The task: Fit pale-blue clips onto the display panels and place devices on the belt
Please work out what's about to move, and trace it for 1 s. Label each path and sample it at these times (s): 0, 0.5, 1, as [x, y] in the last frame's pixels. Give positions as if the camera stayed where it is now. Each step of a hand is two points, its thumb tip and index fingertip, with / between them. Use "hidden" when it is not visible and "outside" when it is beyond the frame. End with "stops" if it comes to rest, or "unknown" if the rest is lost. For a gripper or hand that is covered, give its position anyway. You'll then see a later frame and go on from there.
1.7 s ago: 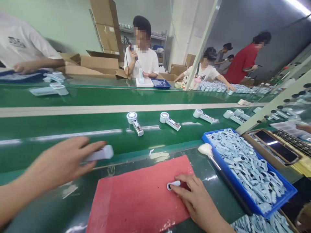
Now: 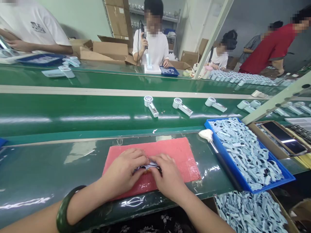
pale-blue handheld device with round head: [146, 168] [139, 130] [134, 103]
right hand: [152, 167]/[147, 161] [198, 162]/[194, 153] [225, 144]/[223, 139]

